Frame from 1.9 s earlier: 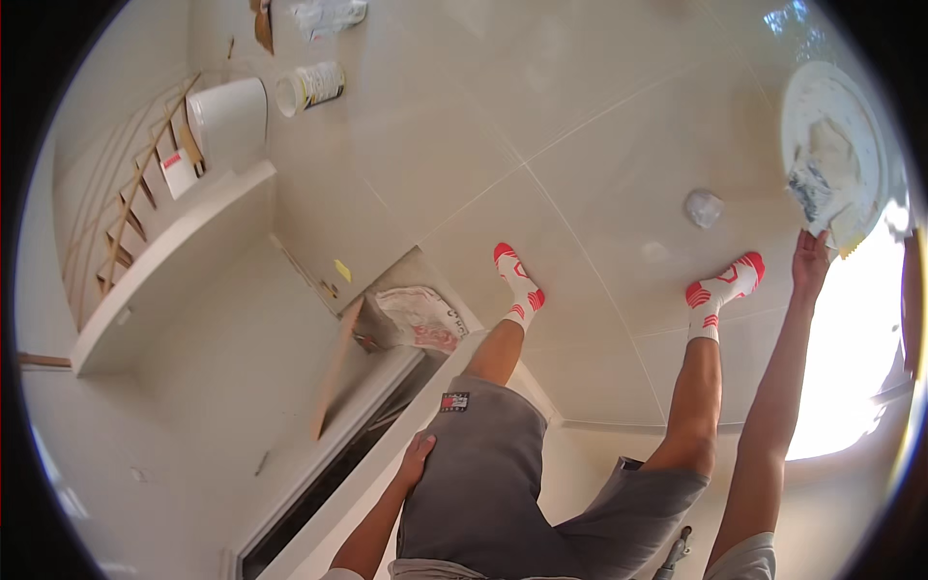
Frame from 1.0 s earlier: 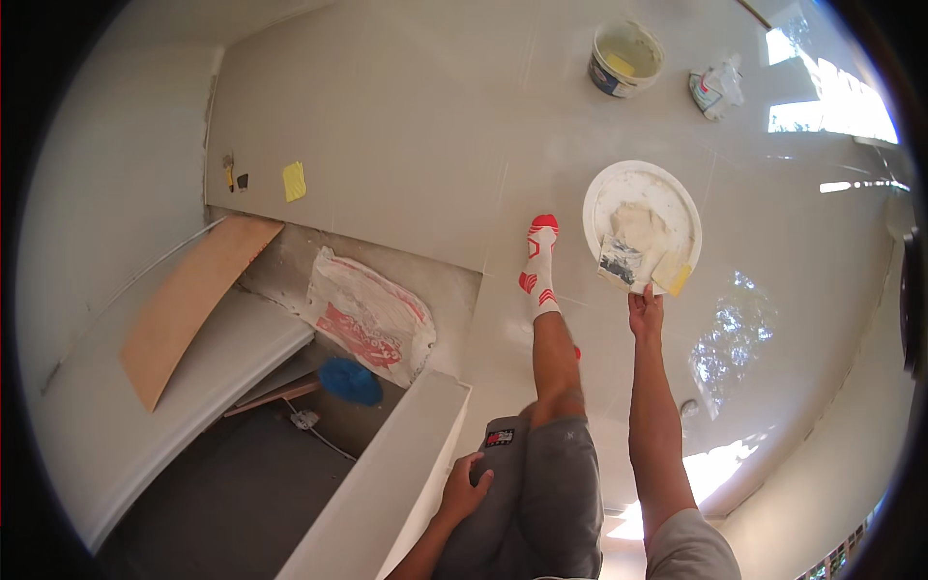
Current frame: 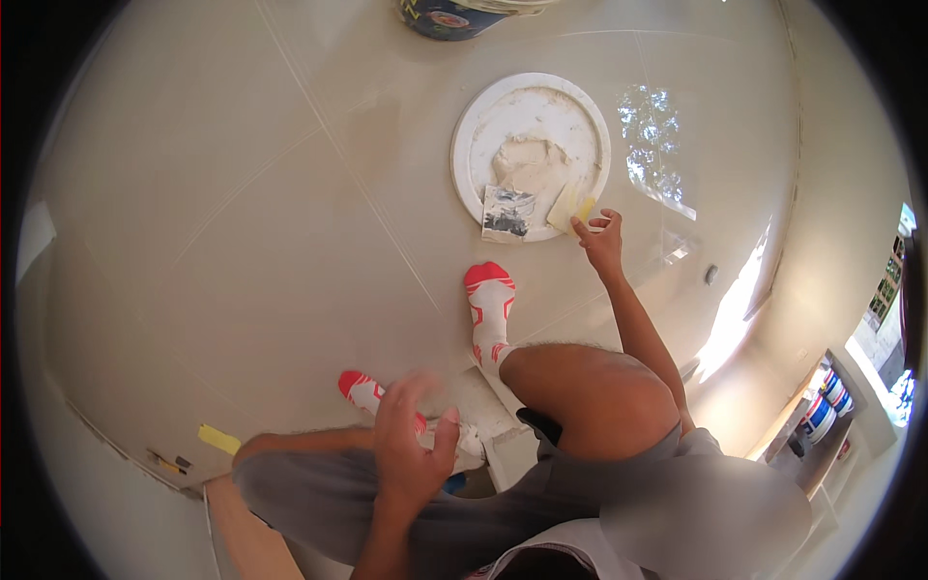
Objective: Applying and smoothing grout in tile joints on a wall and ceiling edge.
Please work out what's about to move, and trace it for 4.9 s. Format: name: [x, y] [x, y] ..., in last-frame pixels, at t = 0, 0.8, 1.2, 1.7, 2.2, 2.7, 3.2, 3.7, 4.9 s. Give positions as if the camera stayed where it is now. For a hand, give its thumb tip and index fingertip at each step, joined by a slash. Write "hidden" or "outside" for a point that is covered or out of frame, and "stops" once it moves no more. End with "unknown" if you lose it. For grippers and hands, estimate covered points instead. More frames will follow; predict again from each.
yellow plastic spreader: [573, 207] [528, 209] [574, 169] [560, 197] [518, 165] [292, 53] [177, 276] [204, 261] [182, 302]
grout-stained flat metal scraper: [506, 213] [483, 208] [494, 187] [480, 195] [481, 186] [499, 201] stops
left hand: [451, 413]/[433, 380] [476, 223]/[469, 233] [499, 196]/[482, 193] [479, 200]/[464, 198] [499, 186]/[453, 180] [145, 286]/[149, 277] [188, 379]/[180, 394] [189, 391]/[181, 402] [189, 388]/[182, 399]
right hand: [577, 219]/[601, 213] [508, 222]/[540, 217] [575, 182]/[581, 179] [573, 214]/[561, 202] [596, 192]/[584, 181] [323, 73]/[331, 49] [180, 290]/[182, 276] [211, 276]/[210, 267] [197, 307]/[188, 303]

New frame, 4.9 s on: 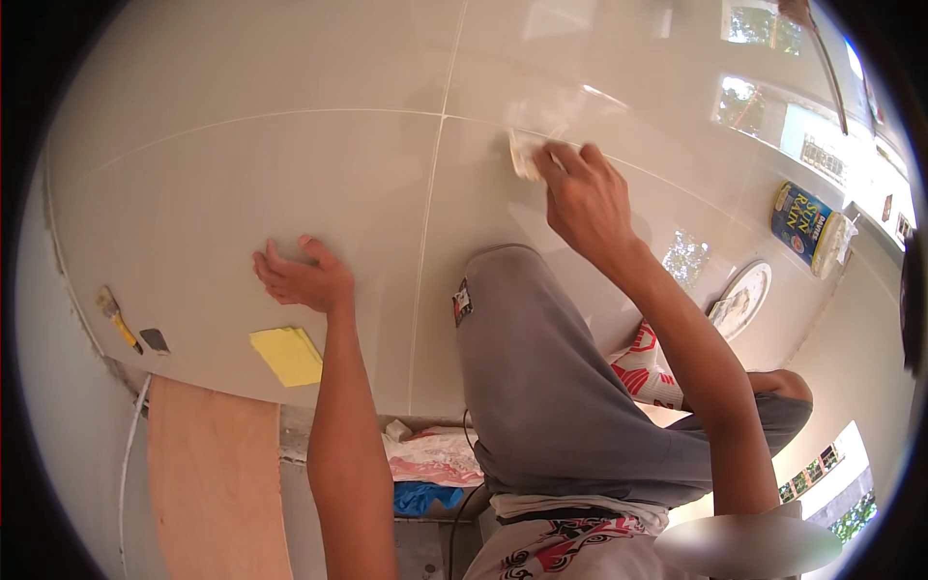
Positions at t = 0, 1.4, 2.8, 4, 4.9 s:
yellow plastic spreader: [528, 155] [593, 172] [554, 107] [516, 113] [727, 276]
left hand: [302, 238]/[267, 242] [308, 232]/[270, 237] [318, 228]/[278, 231] [312, 223]/[275, 228] [318, 238]/[284, 234]
right hand: [564, 191]/[545, 168] [621, 192]/[603, 169] [569, 127]/[559, 120] [544, 117]/[526, 116] [732, 289]/[728, 273]

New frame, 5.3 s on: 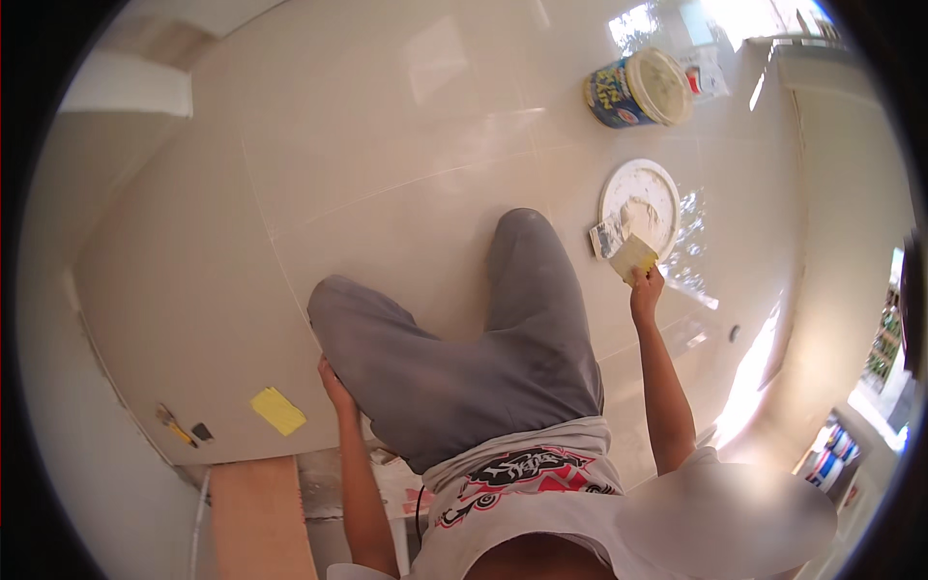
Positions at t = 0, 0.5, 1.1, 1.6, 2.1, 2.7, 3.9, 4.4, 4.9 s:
folded yellow cloth: [277, 410] [277, 410] [277, 410] [277, 410] [277, 410] [265, 375] [417, 187] [330, 214] [244, 314]
left hand: [322, 360]/[326, 350] [338, 342]/[340, 335] [317, 388]/[318, 390] [350, 384]/[347, 380] [302, 419]/[298, 416] [267, 384]/[271, 389] [317, 413]/[312, 410] stops
right hand: [634, 267]/[631, 261] [637, 290]/[640, 284] [644, 250]/[645, 248] [617, 187]/[614, 187] [478, 241]/[472, 235] [331, 384]/[309, 362] [406, 185]/[420, 152] [319, 210]/[339, 175] [253, 336]/[234, 318]

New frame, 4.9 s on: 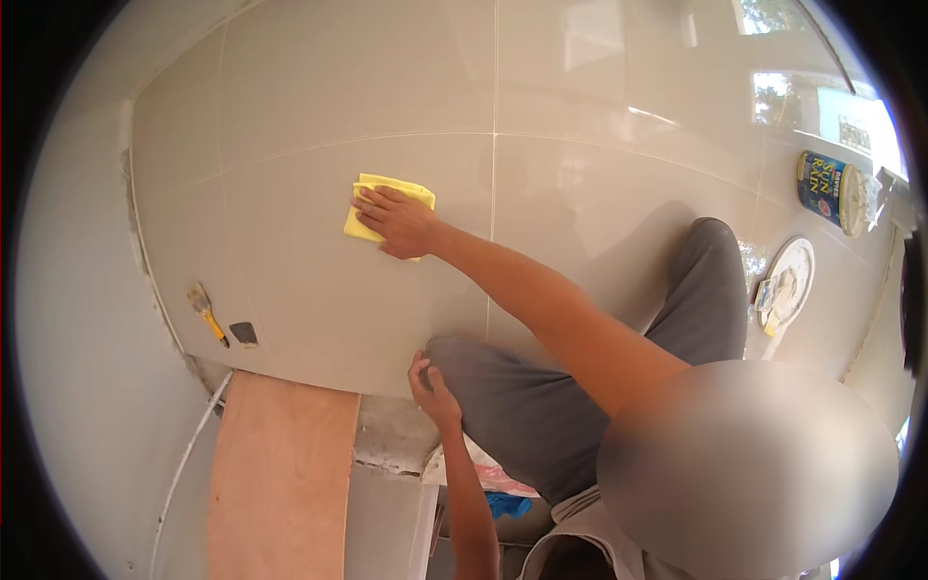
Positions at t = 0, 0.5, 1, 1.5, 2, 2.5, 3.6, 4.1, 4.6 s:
folded yellow cloth: [389, 210] [429, 212] [565, 198] [654, 161] [414, 171] [448, 190] [311, 157] [274, 157] [359, 392]
yellow-handled paintbrush: [207, 313] [207, 313] [207, 313] [207, 313] [207, 313] [207, 313] [196, 321] [215, 385] [249, 458]
dark wide putty knife: [244, 333] [244, 333] [244, 333] [244, 333] [244, 333] [244, 333] [233, 318] [239, 339] [276, 459]
left hand: [432, 369]/[428, 361] [431, 368]/[426, 361] [428, 363]/[424, 356] [434, 365]/[430, 359] [435, 365]/[432, 359] [437, 364]/[436, 358] [235, 305]/[244, 315] [238, 320]/[239, 327] [294, 477]/[300, 477]
right hand: [376, 241]/[357, 210] [428, 196]/[419, 193] [533, 218]/[541, 167] [639, 138]/[674, 136] [408, 187]/[403, 145] [481, 163]/[466, 131] [336, 154]/[317, 127] [287, 145]/[272, 119] [376, 377]/[365, 376]

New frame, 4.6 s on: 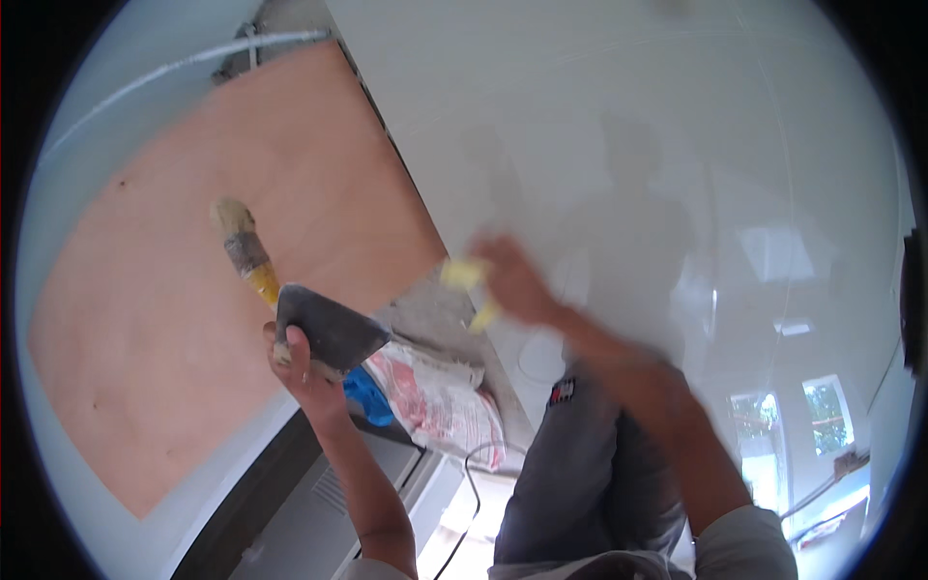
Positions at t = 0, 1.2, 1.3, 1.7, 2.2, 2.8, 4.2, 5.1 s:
folded yellow cloth: [468, 286] [459, 325] [546, 266] [483, 342] [683, 523] [595, 526] outside [449, 579]
yellow-handled paintbrush: [251, 257] [342, 452] [347, 448] [373, 402] [392, 442] outside outside outside
dark wide putty knife: [325, 331] [393, 478] [395, 473] [414, 437] [447, 490] outside outside outside
left hand: [295, 330]/[293, 318] [377, 475]/[375, 474] [378, 469]/[377, 469] [394, 429]/[394, 422] [416, 491]/[415, 454] outside outside outside
right hand: [488, 279]/[474, 258] [466, 327]/[465, 317] [558, 271]/[550, 250] [479, 326]/[477, 319] [661, 534]/[693, 509] [593, 528]/[605, 521] outside/[490, 577] [449, 577]/[448, 568]

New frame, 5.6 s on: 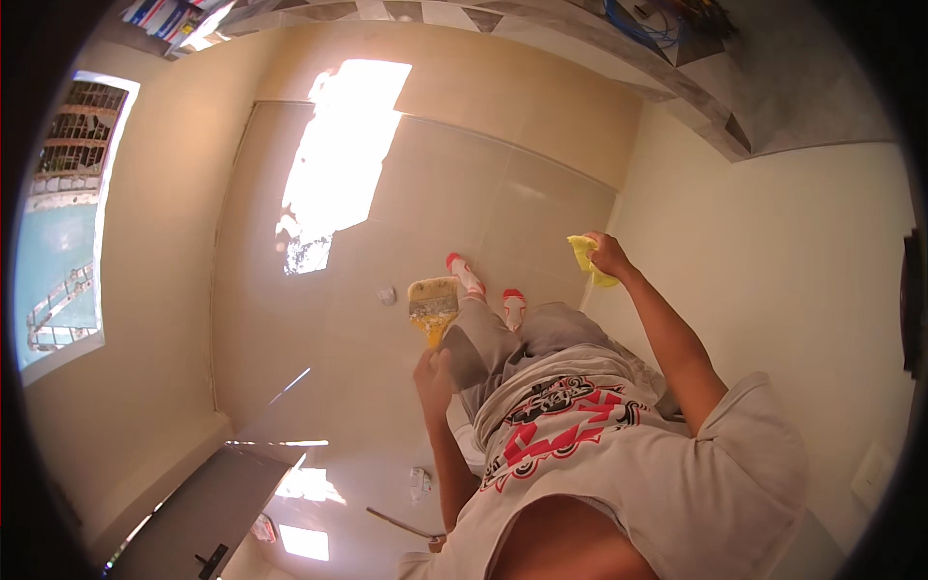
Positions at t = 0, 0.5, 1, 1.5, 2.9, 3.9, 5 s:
folded yellow cloth: [590, 258] [592, 288] [551, 238] [553, 243] [533, 146] [579, 141] [494, 135]
yellow-handled paintbrush: [434, 312] [455, 129] [532, 118] [554, 172] [556, 198] stops
dark wide putty knife: [461, 358] [436, 173] [489, 133] [526, 164] hidden [535, 191] hidden
left hand: [446, 352]/[444, 353] [433, 168]/[429, 168] [487, 132]/[486, 131] [528, 166]/[523, 166] [537, 138]/[539, 144] [476, 100]/[473, 102] [452, 104]/[451, 103]
right hand: [587, 252]/[581, 238] [592, 274]/[594, 270] [559, 231]/[558, 230] [562, 241]/[563, 242] [533, 158]/[550, 149] [578, 144]/[590, 136] [486, 140]/[488, 131]

